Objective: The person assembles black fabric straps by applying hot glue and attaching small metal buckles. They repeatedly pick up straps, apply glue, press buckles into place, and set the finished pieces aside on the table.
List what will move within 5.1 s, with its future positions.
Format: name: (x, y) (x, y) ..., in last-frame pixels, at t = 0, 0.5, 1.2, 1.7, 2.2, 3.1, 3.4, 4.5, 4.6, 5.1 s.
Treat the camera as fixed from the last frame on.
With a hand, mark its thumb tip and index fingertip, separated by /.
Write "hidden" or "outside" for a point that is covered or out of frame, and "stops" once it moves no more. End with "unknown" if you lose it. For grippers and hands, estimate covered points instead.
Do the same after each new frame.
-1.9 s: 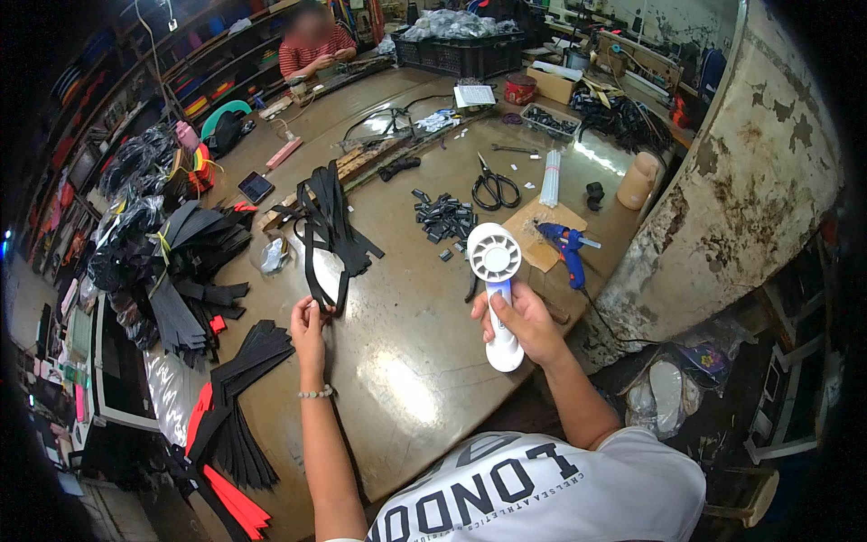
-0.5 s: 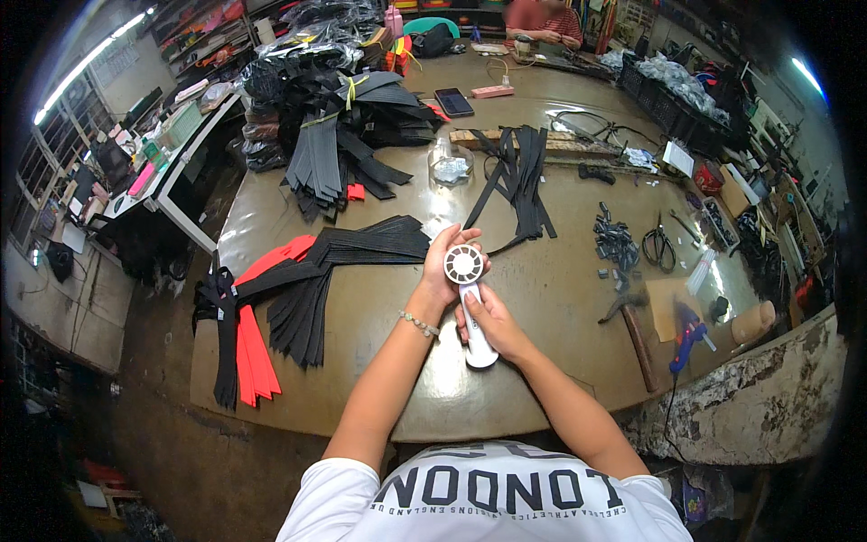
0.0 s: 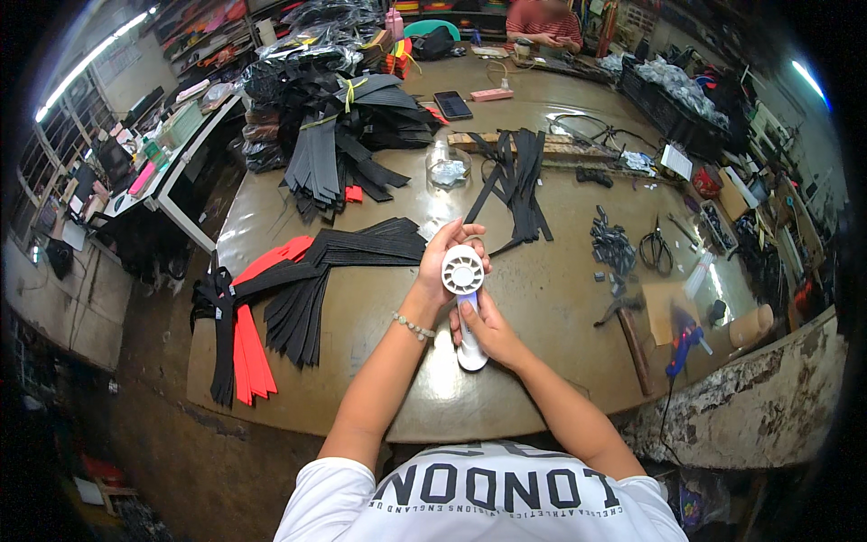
white handheld fan: (466, 301) (461, 302) (459, 304) (468, 313) (467, 313) (468, 316) (467, 316) (492, 305) (521, 291) (637, 291)
left hand: (452, 217)/(481, 228) (447, 230)/(470, 233) (451, 234)/(464, 235) (452, 236)/(466, 236) (452, 236)/(466, 237) (453, 237)/(466, 237) (454, 237)/(467, 237) (454, 237)/(466, 237) (453, 237)/(465, 236) (476, 251)/(482, 251)
right hand: (461, 303)/(451, 296) (457, 312)/(449, 295) (454, 324)/(450, 296) (463, 339)/(459, 314) (462, 338)/(455, 314) (461, 339)/(455, 316) (462, 339)/(456, 316) (484, 326)/(484, 308) (514, 311)/(512, 295) (622, 305)/(624, 285)

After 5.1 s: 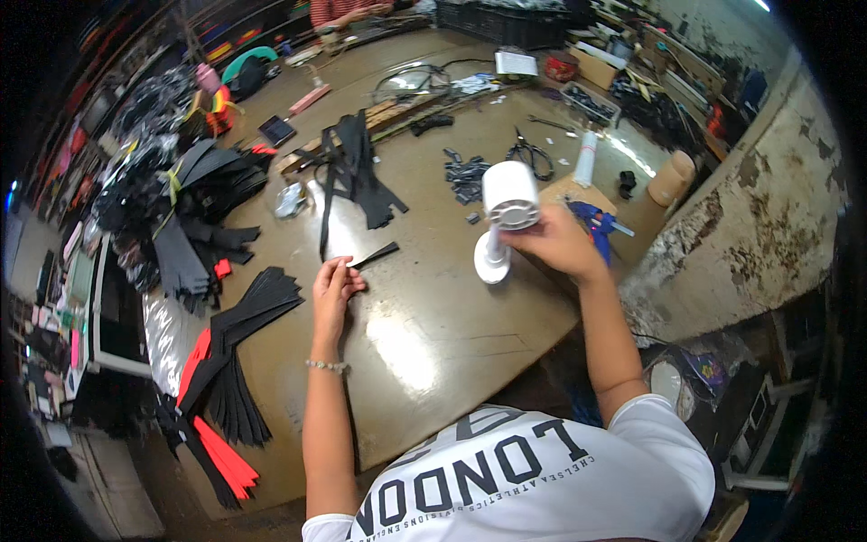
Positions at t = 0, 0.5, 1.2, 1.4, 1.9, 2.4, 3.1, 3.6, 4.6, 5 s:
white handheld fan: (504, 221) (597, 220) (530, 267) (408, 309) (294, 424) (274, 427) (265, 430) stops
single long black strap: (322, 247) (322, 247) (322, 247) (322, 247) (322, 247) (334, 249) (392, 320) (397, 335) (390, 334) (387, 331)
blue hot glue gun: (596, 224) (596, 224) (596, 224) (596, 224) (596, 224) (596, 224) (596, 224) (596, 224) (520, 208) (509, 205)
left hand: (342, 262)/(350, 257) (358, 266)/(366, 266) (360, 267)/(366, 267) (369, 288)/(372, 285) (333, 424)/(318, 413) (304, 436)/(283, 429) (435, 402)/(429, 405) (442, 410)/(437, 405) (453, 427)/(439, 407) (450, 427)/(437, 408)
right hand: (500, 240)/(493, 218) (589, 238)/(591, 215) (522, 291)/(514, 268) (411, 336)/(398, 307) (328, 430)/(303, 410) (392, 263)/(391, 250) (411, 370)/(406, 371) (350, 261)/(355, 244) (556, 224)/(567, 214) (525, 215)/(526, 196)

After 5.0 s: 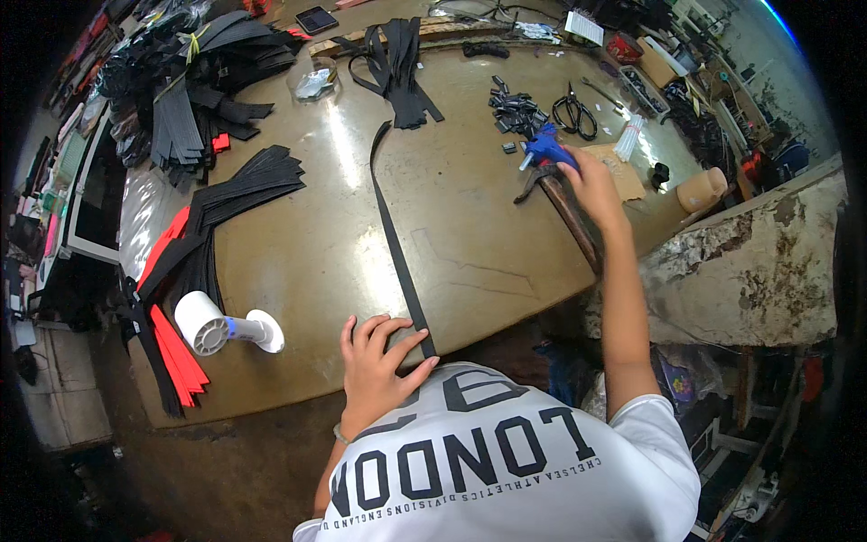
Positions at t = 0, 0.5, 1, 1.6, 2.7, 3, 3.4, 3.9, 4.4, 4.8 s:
blue hot glue gun: (547, 149) (639, 184) (477, 210) (450, 234) (634, 186) stops
bundle of black angled fabric strips: (209, 209) (209, 209) (209, 209) (209, 209) (209, 209) (215, 206) (217, 205) (223, 204) (220, 110) (557, 20)
left hand: (432, 362)/(423, 338) (430, 363)/(421, 338) (434, 362)/(425, 337) (437, 362)/(426, 336) (197, 222)/(172, 213) (223, 230)/(194, 214) (196, 247)/(171, 230) (226, 338)/(209, 329) (241, 337)/(229, 322) (237, 335)/(217, 313)
right hand: (560, 164)/(566, 147) (637, 191)/(626, 194) (486, 232)/(487, 199) (458, 252)/(462, 217) (620, 215)/(624, 238) (514, 219)/(525, 209) (252, 222)/(236, 165) (251, 223)/(248, 198) (275, 115)/(262, 99) (562, 57)/(570, 44)

